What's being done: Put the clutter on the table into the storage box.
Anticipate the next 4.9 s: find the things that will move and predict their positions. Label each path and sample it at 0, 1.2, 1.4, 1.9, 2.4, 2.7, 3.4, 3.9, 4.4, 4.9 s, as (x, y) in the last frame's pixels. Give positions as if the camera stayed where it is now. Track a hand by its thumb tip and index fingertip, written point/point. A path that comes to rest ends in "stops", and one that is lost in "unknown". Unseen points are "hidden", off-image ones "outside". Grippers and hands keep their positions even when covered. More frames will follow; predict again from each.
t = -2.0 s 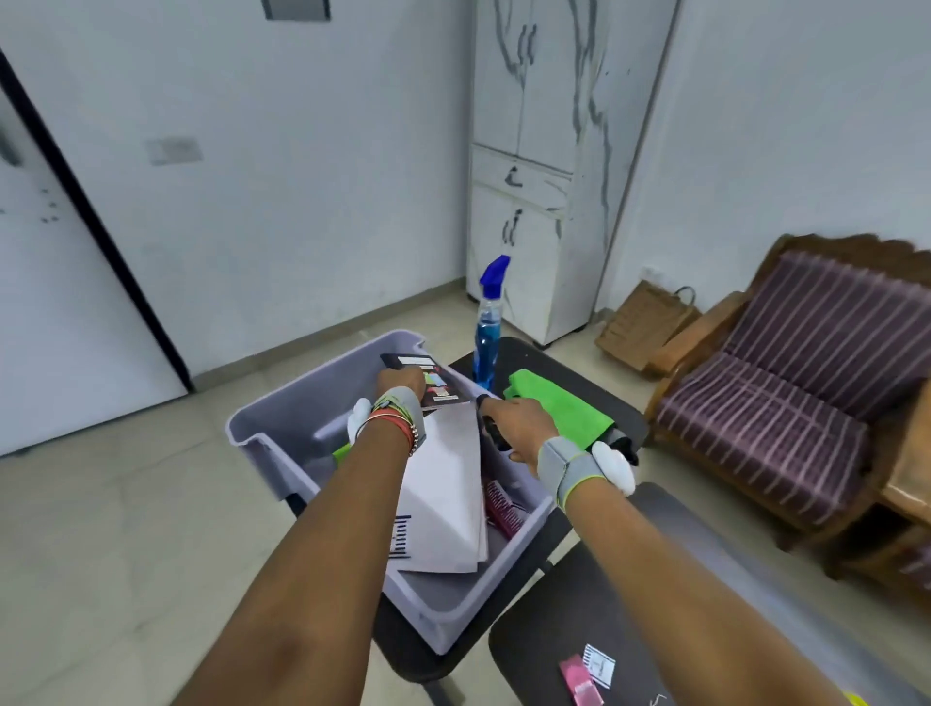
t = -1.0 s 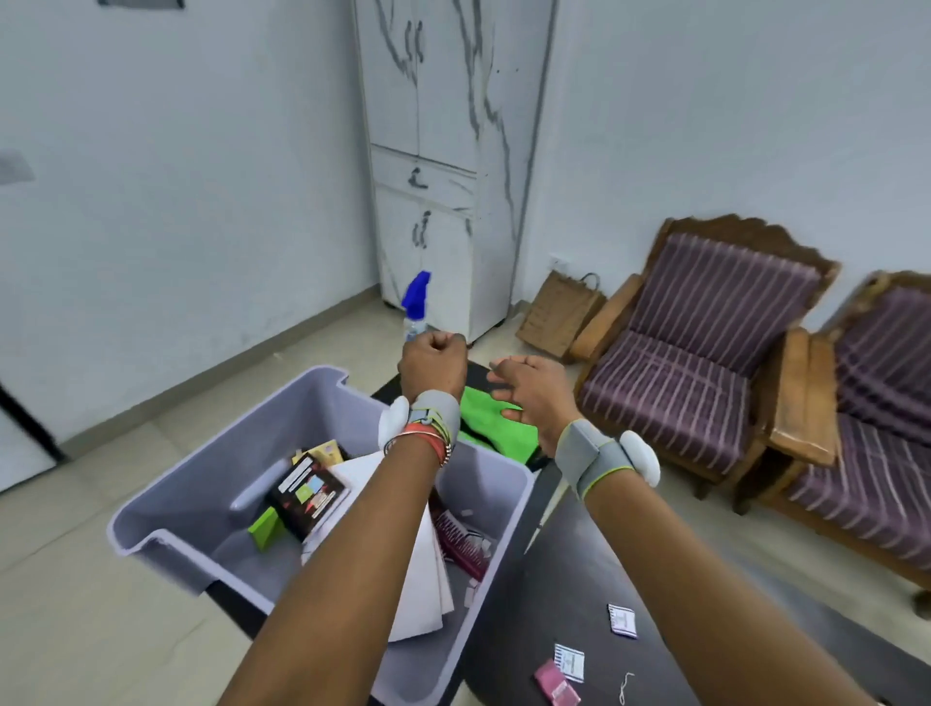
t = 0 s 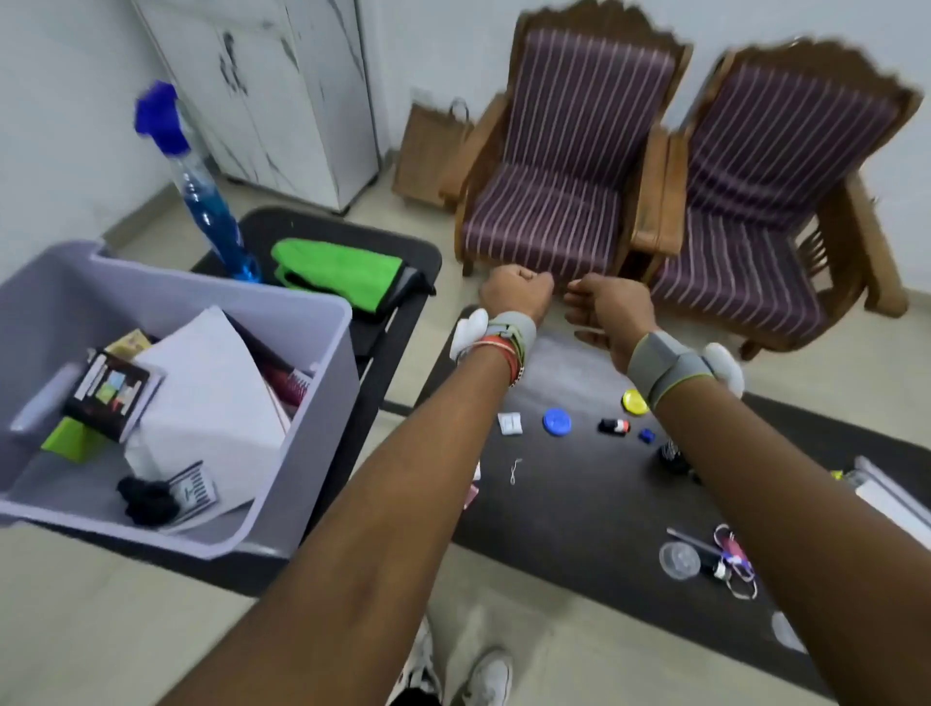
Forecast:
pink packet: (471, 495) (466, 475) (469, 468) (476, 451) (476, 454) (483, 443) (501, 295) (210, 255) (114, 334) (74, 414)
white and blue sachet: (477, 472) (477, 472) (475, 464) hidden hidden hidden (510, 311) (239, 265) hidden hidden
white and blue sachet: (509, 424) (509, 424) (509, 424) (509, 424) (521, 436) (541, 448) (554, 354) (334, 257) (227, 356) (208, 475)
short white string: (515, 470) (509, 466) (506, 468) (513, 446) (519, 426) (542, 435) (569, 327) (338, 208) hidden hidden
left hand: (541, 285)/(543, 300) (480, 480)/(458, 466) (481, 470)/(465, 460) (486, 465)/(476, 450) (488, 466)/(477, 455) (499, 455)/(488, 445) (515, 286)/(491, 281) (228, 231)/(196, 228) (98, 300)/(77, 316) (143, 232)/(130, 229)
right hand: (577, 288)/(565, 293) (506, 475)/(508, 471) (512, 475)/(507, 476) (506, 429)/(505, 429) (522, 432)/(522, 427) (535, 446)/(540, 437) (553, 343)/(546, 332) (320, 237)/(305, 228) (194, 360)/(194, 347) (200, 268)/(185, 261)

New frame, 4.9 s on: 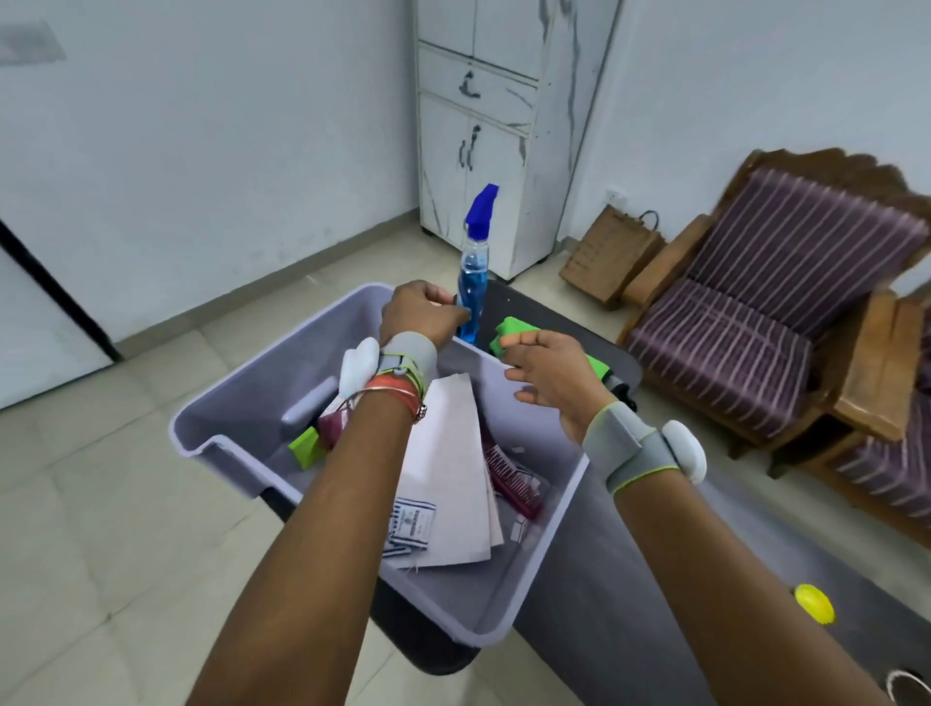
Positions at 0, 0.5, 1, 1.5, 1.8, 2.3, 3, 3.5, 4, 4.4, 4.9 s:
blue pen: outside outside outside outside outside outside outside outside outside outside (880, 404)
left hand: (464, 308)/(454, 302) (726, 326)/(730, 322) outside outside outside outside outside outside outside outside (910, 441)/outside
right hand: (505, 353)/(501, 346) (787, 395)/(772, 377) outside outside outside outside outside outside outside outside outside

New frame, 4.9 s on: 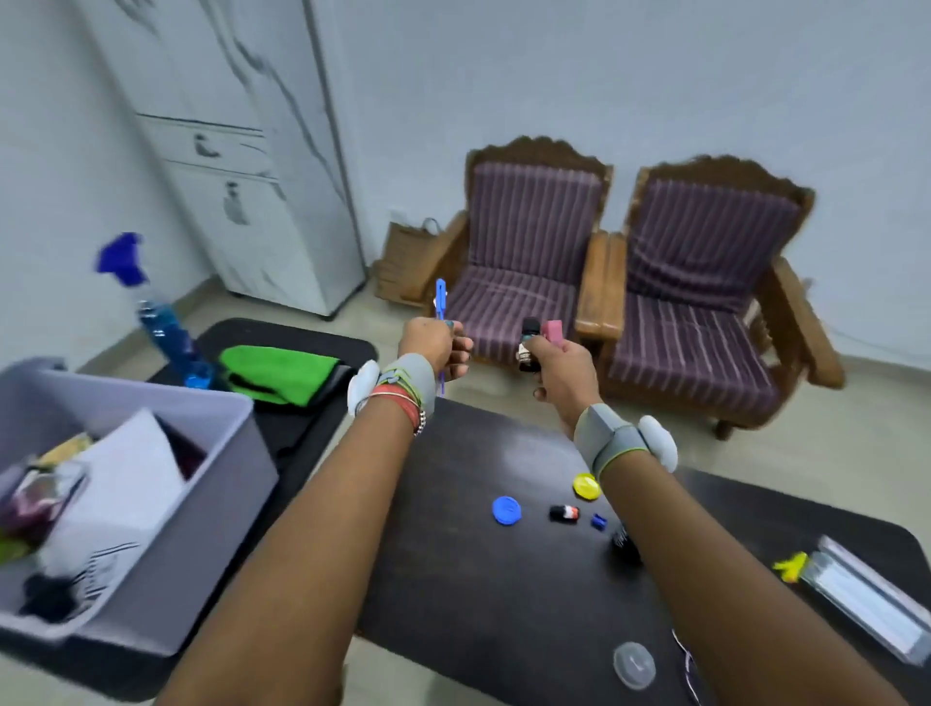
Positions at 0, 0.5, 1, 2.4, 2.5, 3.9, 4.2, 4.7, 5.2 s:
blue pen: (441, 313) (12, 340) hidden hidden hidden hidden hidden hidden hidden
pink packet: (554, 333) (126, 337) (152, 489) hidden hidden hidden hidden hidden hidden
small dark bottle with white label: (529, 344) (124, 378) (104, 520) hidden hidden hidden hidden hidden hidden
small clear plastic cup: (634, 665) (634, 665) (634, 665) (634, 665) (634, 665) (626, 656) (602, 618) (565, 549) (560, 555)
round blue lid: (506, 509) (506, 509) (506, 509) (506, 509) (506, 509) (506, 509) (506, 509) (506, 509) (522, 527)
left hand: (441, 331)/(456, 329) (48, 351)/(72, 349) (13, 423)/outside (522, 411)/(531, 411) (549, 437)/(558, 439) (590, 555)/(602, 557) (566, 531)/(578, 532) (522, 514)/(522, 493) (531, 536)/(520, 518)
right hand: (520, 339)/(518, 351) (107, 359)/(125, 375) (85, 471)/(115, 429) (583, 446)/(573, 440) (609, 473)/(603, 469) (621, 661)/(641, 641) (587, 607)/(619, 607) (554, 539)/(581, 545) (557, 542)/(563, 553)

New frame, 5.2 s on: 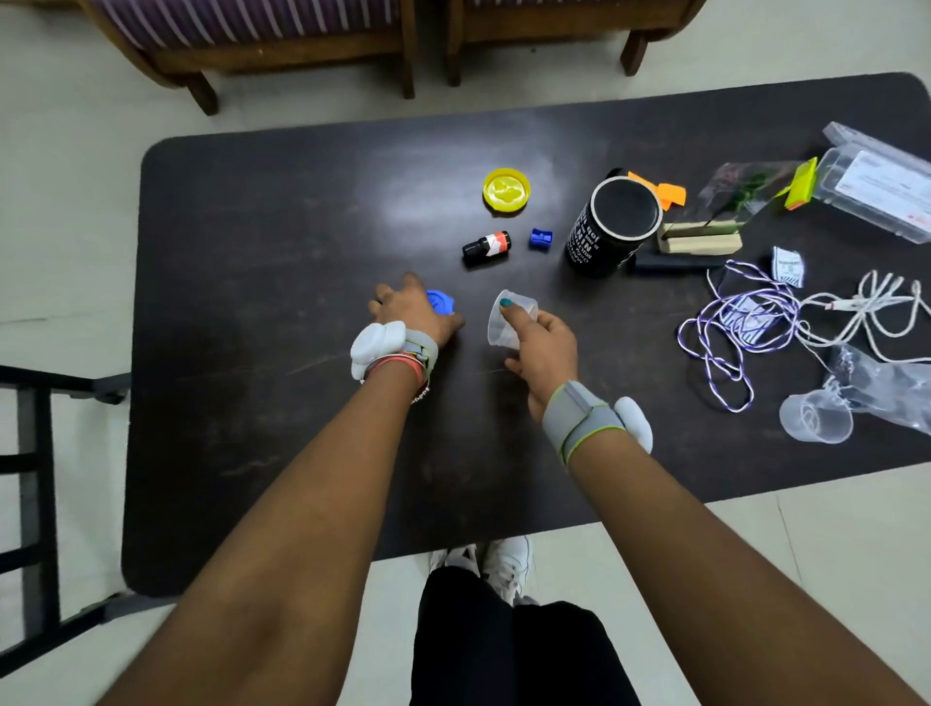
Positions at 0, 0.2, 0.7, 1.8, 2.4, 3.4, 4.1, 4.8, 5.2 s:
small clear plastic cup: (511, 320) (497, 324) (507, 330) (547, 313) (555, 316) (569, 312) (584, 311) (717, 200) hidden
round blue lid: (435, 303) (454, 321) (469, 323) (557, 299) (559, 303) (580, 313) (596, 312) (711, 192) hidden
small black bottle with orange label: (487, 246) (487, 246) (487, 246) (487, 246) (487, 246) hidden hidden (530, 165) hidden
small blue sharpener: (541, 239) (541, 239) (541, 239) (541, 239) (541, 239) (541, 239) (542, 244) (551, 69) hidden
left hand: (454, 312)/(426, 291) (457, 320)/(439, 305) (485, 327)/(464, 303) (536, 291)/(546, 298) (557, 296)/(555, 297) (510, 262)/(510, 236) (544, 248)/(521, 239) (518, 89)/(566, 107) unknown
right hand: (501, 305)/(514, 315) (490, 309)/(497, 316) (503, 317)/(505, 321) (542, 275)/(540, 287) (608, 257)/(557, 291) (625, 272)/(581, 304) (651, 279)/(595, 295) (869, 43)/(731, 132) unknown

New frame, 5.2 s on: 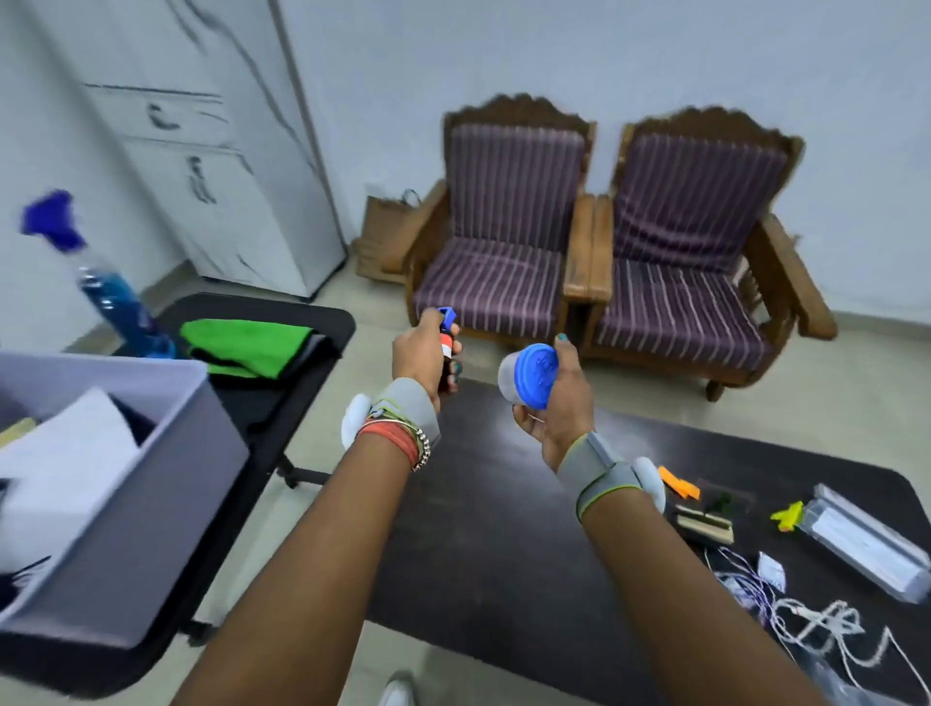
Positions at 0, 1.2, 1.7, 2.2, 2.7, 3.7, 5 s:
small clear plastic cup: (521, 377) (9, 567) (9, 567) (9, 567) hidden hidden hidden
round blue lid: (537, 376) (51, 570) (51, 570) (51, 570) hidden hidden hidden
small black bottle with orange label: (445, 354) hidden outside outside hidden hidden hidden
purple and white cord: (745, 590) (745, 590) (745, 590) (745, 590) (745, 590) (745, 590) (848, 501)
left hand: (435, 318)/(448, 330) outside outside (279, 293)/(294, 284) (547, 420)/(559, 427) (701, 586)/(686, 558) (888, 448)/(885, 452)
right hand: (547, 329)/(519, 354) outside/(19, 400) (19, 276)/(1, 293) (336, 298)/(318, 307) (604, 455)/(594, 477) (695, 608)/(734, 628) (907, 447)/(881, 451)

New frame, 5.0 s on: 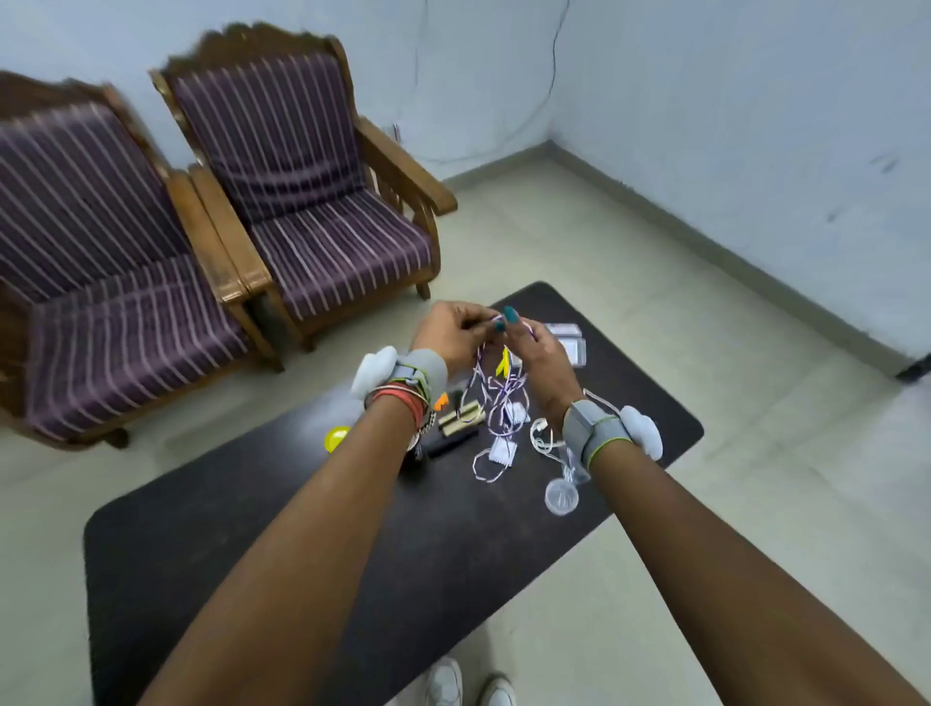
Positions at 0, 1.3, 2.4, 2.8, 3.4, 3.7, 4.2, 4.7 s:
purple and white cord: (499, 371) (356, 132) outside outside outside outside outside outside
left hand: (492, 319)/(495, 320) (262, 123)/(279, 124) (287, 34)/outside (319, 4)/outside (295, 88)/(305, 102) (339, 159)/(319, 115) outside outside
right hand: (498, 314)/(491, 322) outside/(403, 9) outside outside outside outside outside outside

